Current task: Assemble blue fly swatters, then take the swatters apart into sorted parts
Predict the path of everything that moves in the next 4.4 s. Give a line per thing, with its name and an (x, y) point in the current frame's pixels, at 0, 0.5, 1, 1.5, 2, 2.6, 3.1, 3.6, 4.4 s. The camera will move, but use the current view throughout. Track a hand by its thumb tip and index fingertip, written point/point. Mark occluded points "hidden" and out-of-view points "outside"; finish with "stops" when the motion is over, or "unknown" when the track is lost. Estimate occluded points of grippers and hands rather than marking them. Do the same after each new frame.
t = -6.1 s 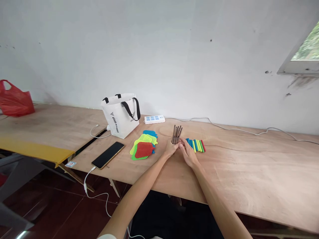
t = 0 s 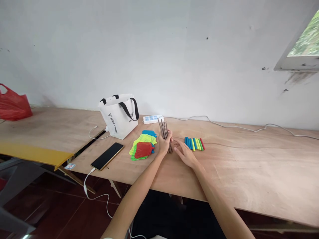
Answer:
bundle of metal rods: (165, 135) (175, 134) (170, 133) (168, 133) (168, 134) (169, 135) (165, 132) (164, 132) (168, 135)
left hand: (173, 132)/(170, 132) (180, 138)/(177, 138) (176, 135)/(174, 135) (177, 134)/(173, 135) (177, 134)/(173, 134) (177, 135)/(173, 137) (172, 132)/(169, 136) (172, 132)/(169, 134) (175, 134)/(172, 135)
right hand: (175, 149)/(174, 140) (176, 148)/(180, 135) (178, 147)/(179, 136) (177, 148)/(177, 137) (177, 148)/(177, 137) (177, 149)/(176, 137) (177, 149)/(177, 138) stops

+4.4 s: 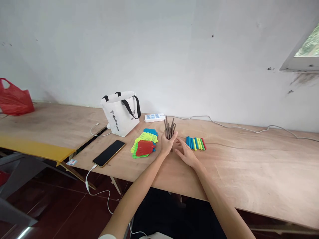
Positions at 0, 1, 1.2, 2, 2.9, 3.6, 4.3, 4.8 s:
bundle of metal rods: (169, 133) (171, 135) (170, 135) (170, 133) (173, 134) (168, 133) (174, 132) (172, 145)
left hand: (177, 133)/(174, 134) (180, 134)/(174, 131) (178, 134)/(173, 132) (178, 133)/(175, 132) (183, 136)/(179, 138) (177, 127)/(172, 134) (182, 126)/(179, 134) (179, 139)/(172, 141)
right hand: (176, 150)/(176, 139) (172, 152)/(173, 141) (169, 152)/(168, 141) (167, 143)/(166, 138) (168, 144)/(168, 141) (167, 145)/(168, 147) (170, 144)/(171, 145) (165, 154)/(165, 156)

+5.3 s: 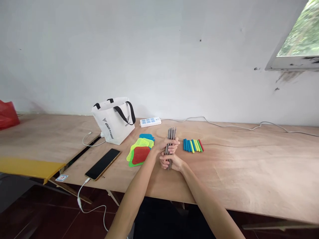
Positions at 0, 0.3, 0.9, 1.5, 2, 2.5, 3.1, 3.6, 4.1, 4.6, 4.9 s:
bundle of metal rods: (170, 147) (173, 143) (173, 138) (173, 139) (171, 139) (172, 137) (173, 141) stops
left hand: (181, 140)/(173, 143) (186, 133)/(180, 138) (181, 133)/(177, 137) (181, 134)/(178, 139) (179, 135)/(175, 137) (173, 136)/(176, 138) (169, 138)/(173, 140) (171, 144)/(172, 139) (172, 139)/(172, 137) (171, 137)/(174, 139) (169, 137)/(173, 139)
right hand: (161, 158)/(167, 160) (165, 153)/(170, 153) (168, 146)/(169, 143) (168, 147)/(170, 142) (169, 148)/(169, 148) (171, 143)/(171, 143) (173, 142)/(176, 136) (173, 144)/(171, 139) (171, 153)/(171, 143) (167, 154)/(171, 147) (167, 152)/(170, 147)

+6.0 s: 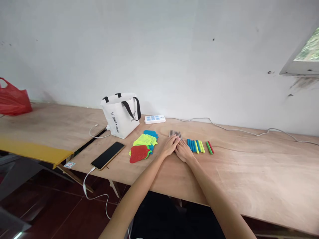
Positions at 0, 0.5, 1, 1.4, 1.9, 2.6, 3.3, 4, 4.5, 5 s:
pair of metal rods: hidden hidden hidden hidden hidden hidden (171, 141) (171, 141) (171, 141) (170, 155)
red swatter handle: (211, 147) (211, 149) (210, 146) (209, 144) (212, 155) (207, 161) stops
green swatter handle: (209, 147) (209, 152) (208, 147) (207, 144) (209, 157) (205, 164) stops
left hand: (178, 138)/(180, 137) (182, 156)/(181, 141) (187, 155)/(186, 145) (188, 155)/(187, 145) (187, 152)/(186, 144) (186, 152)/(184, 141) (171, 140)/(172, 139) (169, 142)/(171, 140) (170, 142)/(172, 141) (173, 154)/(172, 154)
right hand: (174, 146)/(172, 140) (195, 143)/(192, 141) (207, 148)/(204, 144) (206, 150)/(203, 145) (208, 166)/(208, 157) (201, 175)/(203, 162) (200, 173)/(204, 161) (200, 174)/(203, 161) (200, 173)/(200, 163) (200, 173)/(201, 163)

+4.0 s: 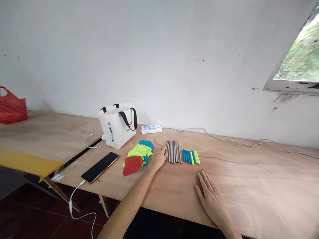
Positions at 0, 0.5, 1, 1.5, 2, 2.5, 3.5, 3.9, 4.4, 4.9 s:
pair of metal rods: (167, 151) (167, 152) (166, 166) (176, 178) (176, 176) stops
red swatter head: (133, 165) (133, 165) (133, 165) (133, 165) (133, 165) (133, 165) (138, 159) (139, 156) (144, 167) (156, 177)
green swatter head: (136, 167) (136, 167) (136, 167) (136, 167) (136, 167) (136, 167) hidden hidden (129, 169) (147, 178)
left hand: (165, 152)/(167, 150) (166, 153)/(168, 152) (168, 166)/(168, 166) (174, 182)/(179, 179) (179, 180)/(182, 175) (178, 178)/(183, 175) (139, 164)/(141, 155) (140, 159)/(142, 152) (135, 175)/(149, 163) (149, 186)/(159, 173)
right hand: (196, 187)/(199, 173) (196, 187)/(196, 175) (196, 187)/(197, 175) (196, 186)/(199, 174) (192, 187)/(189, 177) stops

